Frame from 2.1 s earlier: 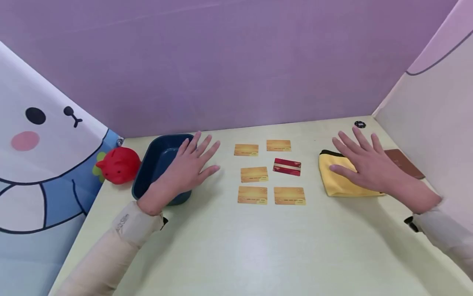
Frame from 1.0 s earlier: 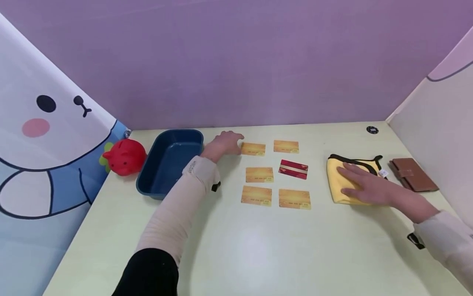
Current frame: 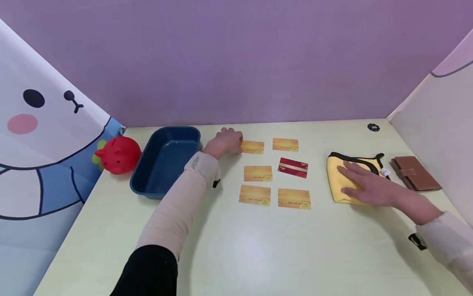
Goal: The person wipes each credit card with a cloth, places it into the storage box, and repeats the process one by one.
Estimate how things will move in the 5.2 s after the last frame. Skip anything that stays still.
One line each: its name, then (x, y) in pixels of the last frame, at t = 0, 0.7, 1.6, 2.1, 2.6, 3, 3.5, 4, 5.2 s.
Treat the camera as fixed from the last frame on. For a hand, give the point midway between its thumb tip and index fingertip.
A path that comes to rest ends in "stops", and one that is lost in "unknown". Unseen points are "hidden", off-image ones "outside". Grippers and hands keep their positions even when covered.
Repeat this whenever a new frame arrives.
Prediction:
gold credit card: (252, 147) (250, 146) (249, 144) (251, 145) (252, 141) (254, 140) (260, 139) (260, 136) (261, 135)
yellow cloth with black trim: (350, 178) (350, 178) (350, 178) (350, 178) (350, 178) (350, 178) (350, 178) (350, 178) (348, 156)

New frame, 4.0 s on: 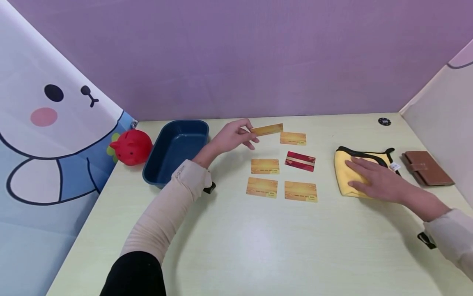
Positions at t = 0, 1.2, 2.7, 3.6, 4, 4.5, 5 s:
yellow cloth with black trim: (358, 171) (356, 150) (296, 119) (287, 118) (284, 123) (292, 122) (311, 119)
left hand: (252, 135) (253, 134) (261, 132) (258, 131) (264, 133) (259, 133) (252, 131)
right hand: (347, 174) (359, 153) (303, 125) (297, 125) (288, 132) (299, 128) (316, 125)

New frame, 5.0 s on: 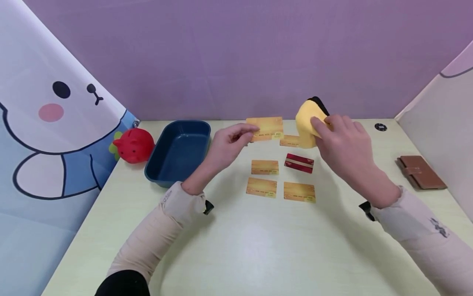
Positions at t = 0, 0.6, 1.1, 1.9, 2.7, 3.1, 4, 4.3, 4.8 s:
gold credit card: (265, 129) (265, 135) (263, 135) (272, 130) (275, 131) (273, 129) (265, 133) (229, 123) (190, 132)
yellow cloth with black trim: (310, 121) (315, 119) (317, 117) (289, 120) (303, 120) (300, 119) (305, 124) (321, 129) (351, 148)
left hand: (254, 131) (258, 132) (253, 128) (265, 125) (261, 128) (263, 126) (249, 130) (213, 117) (177, 122)
right hand: (315, 127) (322, 125) (323, 124) (299, 128) (310, 124) (308, 125) (311, 130) (327, 134) (358, 154)

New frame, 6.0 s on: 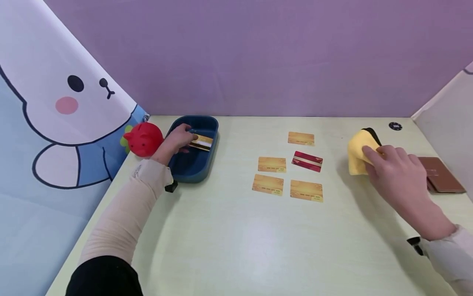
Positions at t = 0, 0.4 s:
left hand: (192, 132) (195, 120)

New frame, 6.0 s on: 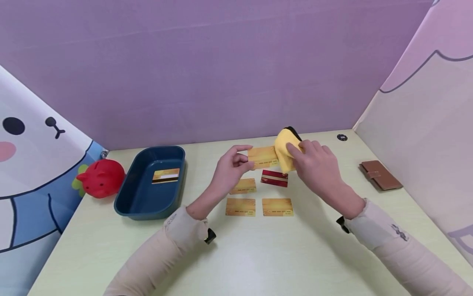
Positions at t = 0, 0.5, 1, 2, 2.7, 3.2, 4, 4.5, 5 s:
gold credit card: (263, 157) (259, 154) (259, 158) (253, 159) (257, 155) (255, 157) (254, 154) (255, 159) (244, 159)
yellow cloth with black trim: (287, 148) (277, 146) (275, 151) (297, 147) (288, 145) (270, 149) (291, 145) (272, 155) (290, 154)
left hand: (252, 155) (251, 152) (255, 156) (244, 158) (244, 151) (252, 154) (240, 153) (251, 157) (229, 154)
right hand: (291, 152) (283, 152) (279, 155) (301, 151) (293, 150) (274, 155) (294, 150) (279, 161) (295, 160)

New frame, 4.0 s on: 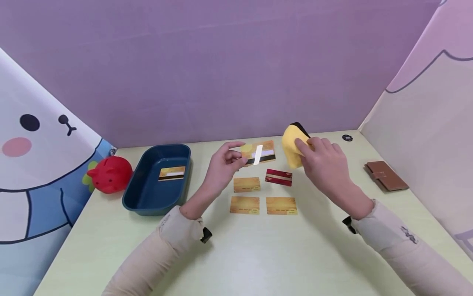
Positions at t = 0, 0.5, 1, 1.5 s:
gold credit card: (259, 153) (259, 158) (249, 158) (177, 146)
yellow cloth with black trim: (295, 144) (276, 153) (294, 153) (314, 161)
left hand: (245, 151) (256, 155) (234, 152) (167, 139)
right hand: (298, 149) (283, 160) (299, 159) (320, 166)

